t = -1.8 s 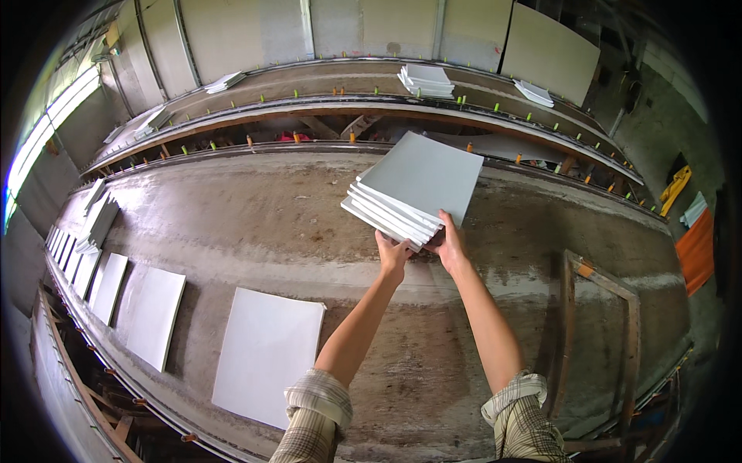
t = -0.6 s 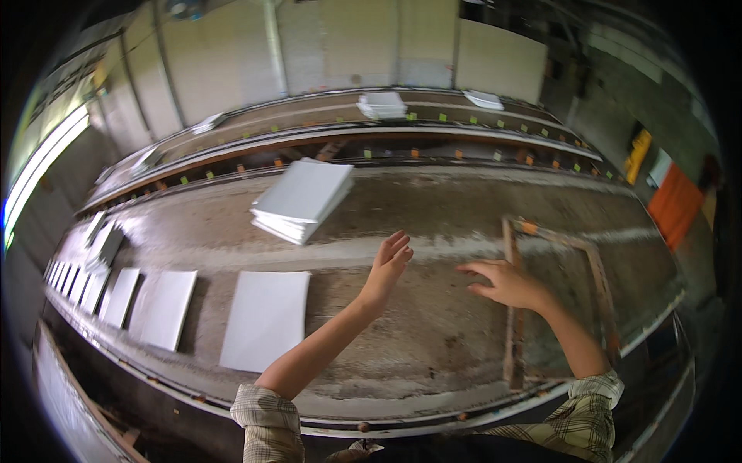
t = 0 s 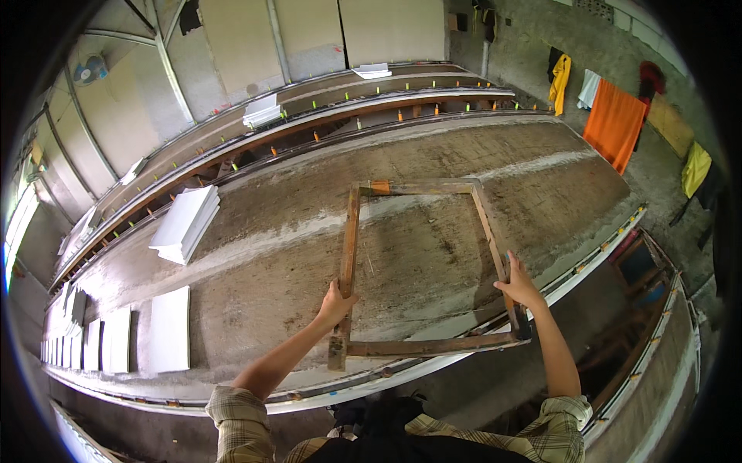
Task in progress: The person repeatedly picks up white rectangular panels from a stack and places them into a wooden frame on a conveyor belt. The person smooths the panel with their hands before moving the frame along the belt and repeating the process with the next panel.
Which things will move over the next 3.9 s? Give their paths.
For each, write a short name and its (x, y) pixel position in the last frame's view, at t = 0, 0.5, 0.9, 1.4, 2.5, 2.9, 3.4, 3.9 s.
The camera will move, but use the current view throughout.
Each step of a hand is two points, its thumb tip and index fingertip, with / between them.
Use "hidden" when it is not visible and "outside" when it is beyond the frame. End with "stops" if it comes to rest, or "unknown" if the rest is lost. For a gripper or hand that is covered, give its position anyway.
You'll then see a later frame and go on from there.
wooden frame: (424, 266) (401, 260) (286, 275) (271, 290) (289, 304) (287, 301) (282, 299) (211, 295)
left hand: (359, 295)/(340, 278) (326, 295)/(314, 285) (229, 321)/(224, 317) (229, 338)/(211, 321) (229, 347)/(214, 322) (232, 344)/(215, 318) (230, 340)/(212, 316) (207, 450)/(196, 443)
right hand: (494, 285)/(510, 251) (488, 257)/(488, 221) (361, 260)/(353, 223) (341, 279)/(343, 246) (364, 303)/(364, 274) (368, 296)/(368, 269) (360, 299)/(362, 273) (214, 405)/(206, 404)

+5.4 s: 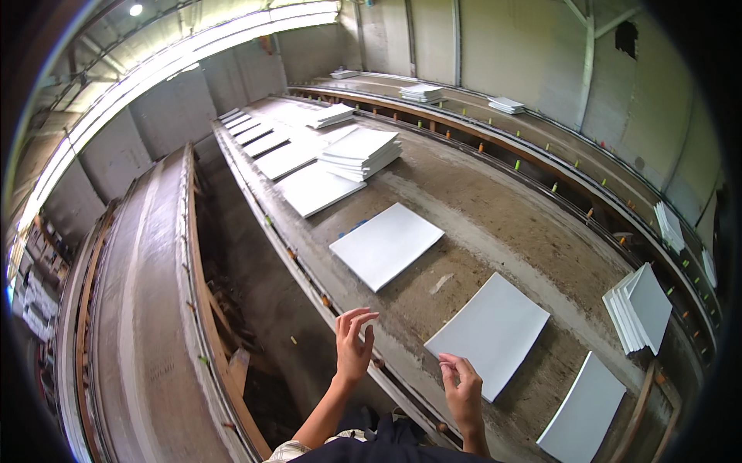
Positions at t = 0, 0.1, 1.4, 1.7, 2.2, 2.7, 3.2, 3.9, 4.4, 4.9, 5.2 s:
white rectangular panel: (357, 144) (357, 144) (361, 147) (362, 146) (344, 148) (396, 322) (468, 435) outside (621, 460) (649, 449) (637, 447)
left hand: (368, 329)/(373, 315) (363, 306)/(368, 292) (333, 159)/(330, 154) (335, 155)/(334, 152) (310, 185)/(326, 171) (345, 313)/(369, 297) (418, 390)/(449, 368) (522, 457)/(549, 426) outside/(587, 436) outside/(612, 448) (603, 462)/(618, 445)
right hand: (447, 367)/(444, 356) (438, 351)/(437, 338) (383, 165)/(389, 164) (388, 167)/(392, 163) (368, 180)/(382, 180) (393, 391)/(415, 395) outside outside outside unknown

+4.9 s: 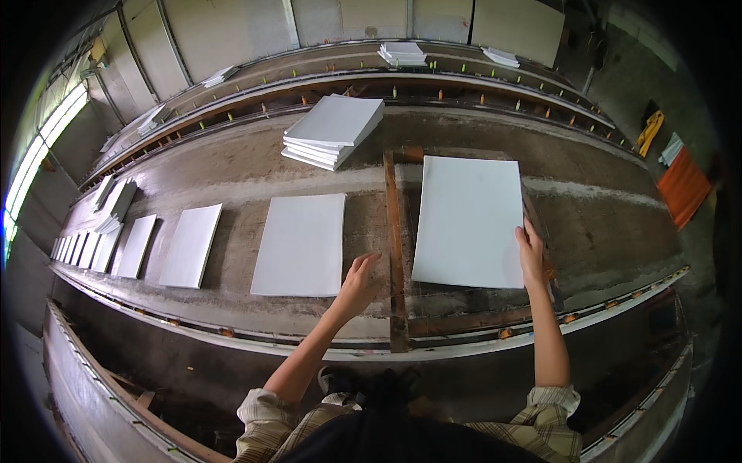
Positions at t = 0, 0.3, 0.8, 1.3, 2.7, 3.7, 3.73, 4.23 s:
white rectangular panel: (470, 222) (464, 232) (463, 237) (455, 239) stops
left hand: (385, 279)/(380, 254) (405, 273)/(402, 247) (417, 267)/(414, 260) (414, 267)/(411, 261) (452, 290)/(423, 257) (457, 265)/(442, 228) (460, 274)/(447, 233) (461, 228)/(444, 195)
right hand: (516, 228)/(519, 218) (504, 231)/(506, 224) (499, 233)/(502, 224) (489, 236)/(495, 227) (477, 255)/(488, 232) (465, 246)/(471, 222) (466, 254)/(470, 228) (465, 208)/(471, 191)

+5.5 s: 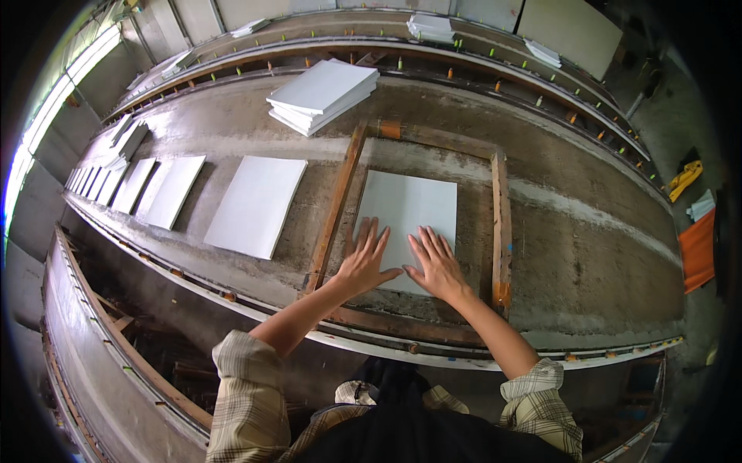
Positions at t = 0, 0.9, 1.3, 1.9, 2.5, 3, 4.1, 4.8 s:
wooden frame: (417, 222) (487, 234) (540, 251) (542, 258) (550, 260) (548, 245) stops
left hand: (396, 273)/(387, 227) (408, 244)/(411, 203) (475, 268)/(488, 232) (464, 277)/(466, 243) (481, 283)/(479, 246) (361, 283)/(356, 261) (232, 271)/(231, 251) (182, 259)/(181, 243)
right hand: (409, 268)/(414, 235) (554, 266)/(560, 232) (583, 282)/(591, 258) (587, 295)/(590, 279) (593, 295)/(600, 281) (475, 309)/(475, 288) (287, 299)/(290, 270) (191, 256)/(194, 239)

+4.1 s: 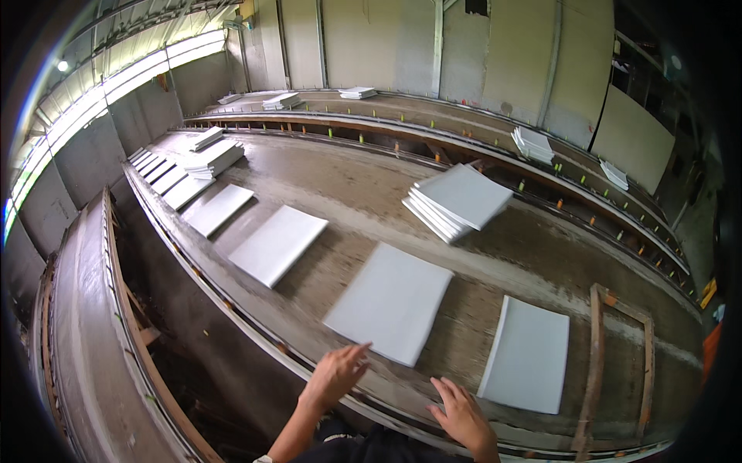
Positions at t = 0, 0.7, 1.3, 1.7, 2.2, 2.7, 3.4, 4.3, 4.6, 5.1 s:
white rectangular panel: (210, 154) (210, 154) (210, 154) (210, 154) (210, 154) (212, 157) (213, 141) (279, 291) (309, 319) (399, 327)
left hand: (368, 366)/(370, 345) (277, 321)/(280, 304) (234, 272)/(243, 257) (200, 242)/(206, 232) (186, 184)/(187, 177) (198, 168)/(200, 168) (188, 165)/(192, 157) (259, 285)/(278, 265) (283, 306)/(302, 286) (354, 338)/(360, 298)
right hand: (426, 406)/(435, 379) (300, 326)/(307, 310) (255, 292)/(265, 278) (217, 275)/(230, 264) (199, 189)/(204, 184) (217, 168)/(224, 163) (215, 157)/(231, 157) (276, 339)/(305, 345) (310, 372)/(339, 377) (422, 390)/(447, 385)

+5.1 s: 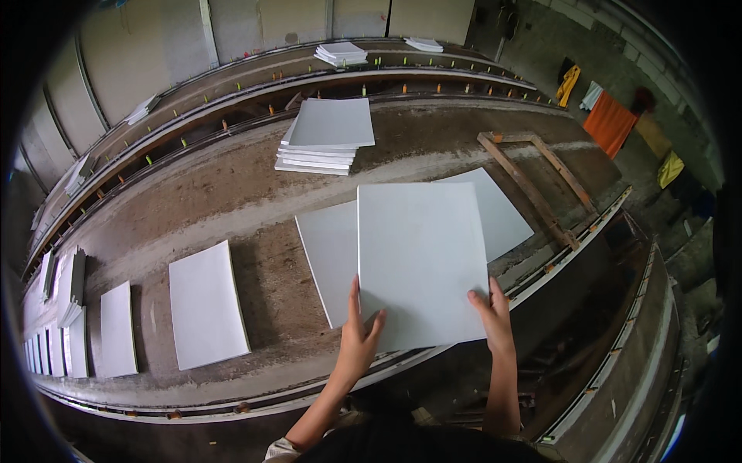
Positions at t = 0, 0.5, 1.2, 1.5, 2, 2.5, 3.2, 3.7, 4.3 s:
white rectangular panel: (421, 265) (536, 225) (565, 192) (554, 186) (532, 189) (539, 189) (533, 194) (535, 194) (540, 193)
left hand: (384, 312)/(354, 276) (515, 259)/(498, 225) (556, 216)/(542, 192) (550, 225)/(541, 210) (532, 211)/(528, 204) (535, 209)/(531, 207) (535, 212)/(534, 211) (534, 212)/(534, 211) (544, 215)/(530, 213)
right hand: (470, 292)/(473, 274) (557, 251)/(555, 239) (576, 196)/(573, 186) (568, 184)/(564, 175) (545, 183)/(540, 174) (549, 184)/(545, 175) (539, 191)/(539, 178) (541, 194)/(542, 181) (546, 194)/(545, 182)

